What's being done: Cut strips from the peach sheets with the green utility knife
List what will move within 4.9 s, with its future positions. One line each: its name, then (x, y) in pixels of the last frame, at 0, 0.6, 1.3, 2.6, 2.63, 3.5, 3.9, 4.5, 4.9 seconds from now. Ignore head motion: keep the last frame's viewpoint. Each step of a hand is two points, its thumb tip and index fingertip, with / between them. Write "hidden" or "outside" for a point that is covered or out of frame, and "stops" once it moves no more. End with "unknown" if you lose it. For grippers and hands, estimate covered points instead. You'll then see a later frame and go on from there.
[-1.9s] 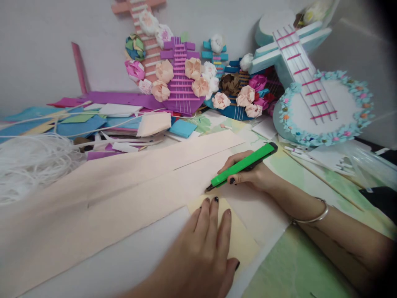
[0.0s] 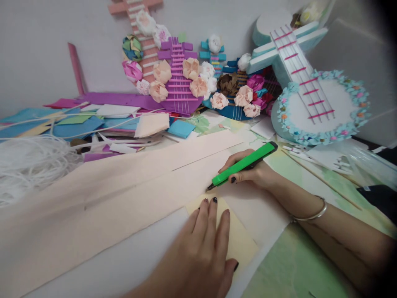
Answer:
right hand: (227, 181)/(221, 173) (228, 179)/(223, 171) (228, 178)/(223, 171) (231, 176)/(225, 170) stops

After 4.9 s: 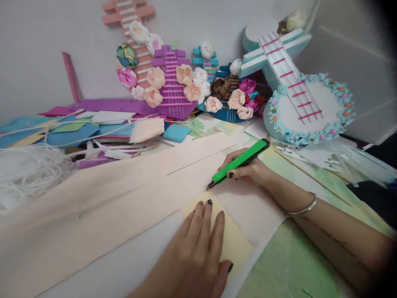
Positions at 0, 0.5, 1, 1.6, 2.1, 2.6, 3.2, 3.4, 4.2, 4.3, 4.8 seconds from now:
green utility knife: (239, 161) (240, 161) (240, 161) (241, 161) (241, 161) (241, 159) (243, 158) (247, 163) (308, 211) (310, 219) (293, 234)
pale yellow paper sheet: (226, 239) (226, 239) (226, 239) (226, 239) (226, 239) (226, 239) outside outside outside stops
left hand: (226, 258)/(223, 215) (228, 259)/(223, 215) (223, 259)/(224, 215) (224, 257)/(223, 214) (223, 258)/(224, 215) (223, 259)/(223, 216) outside/(232, 262) outside/(229, 275) (219, 292)/(226, 263) (216, 277)/(226, 260) (245, 279)/(245, 270)
right hand: (227, 177)/(222, 171) (228, 176)/(223, 170) (227, 175)/(223, 170) (228, 175)/(224, 169) (229, 174)/(224, 168) (229, 171)/(225, 168) (229, 161)/(227, 160) (233, 164)/(223, 154) (279, 198)/(264, 187) (280, 213)/(266, 203) (273, 230)/(256, 228)

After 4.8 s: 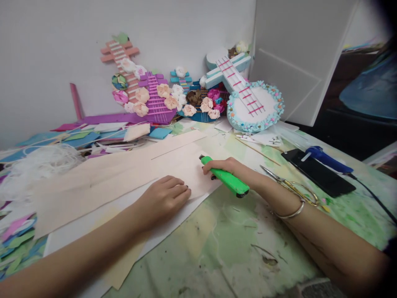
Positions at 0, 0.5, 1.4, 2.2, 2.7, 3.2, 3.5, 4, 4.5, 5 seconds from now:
green utility knife: (225, 176) (222, 186) (220, 185) (214, 197) (213, 197) (214, 195) (213, 197) stops
left hand: (189, 196)/(193, 196) (185, 190)/(194, 191) (185, 191)/(193, 190) (186, 191)/(190, 190) (189, 191)/(191, 187) (191, 192)/(192, 190) (191, 193)/(191, 190) (191, 191)/(189, 183) (192, 194)/(188, 181) (186, 189)/(192, 186)
right hand: (214, 177)/(204, 177) (209, 189)/(204, 188) (211, 185)/(203, 184) (205, 189)/(197, 192) (202, 190)/(196, 191) (203, 189)/(199, 192) stops

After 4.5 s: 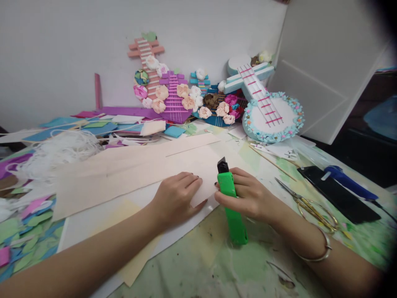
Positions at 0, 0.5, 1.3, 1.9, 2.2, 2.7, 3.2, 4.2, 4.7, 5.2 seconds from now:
green utility knife: (231, 204) (229, 206) (236, 204) (235, 199) (243, 193) (239, 192) (241, 194) (247, 199) (243, 192) (242, 193)
large peach sheet: (145, 171) (145, 171) (145, 171) (144, 171) (144, 170) (146, 172) (148, 171) stops
left hand: (207, 198)/(204, 184) (203, 192)/(209, 190) (206, 199)/(213, 199) (202, 195)/(208, 194) (200, 198)/(210, 195) (200, 202)/(213, 199) (199, 202)/(212, 198) (195, 199)/(212, 192) (195, 198)/(206, 189) (195, 196)/(206, 190)
right hand: (221, 196)/(217, 201) (220, 196)/(216, 201) (224, 191)/(219, 195) (225, 195)/(220, 193) (227, 196)/(223, 188) (225, 194)/(220, 186) (227, 195)/(222, 190) (231, 197)/(223, 192) (229, 194)/(222, 184) (229, 194)/(222, 185)

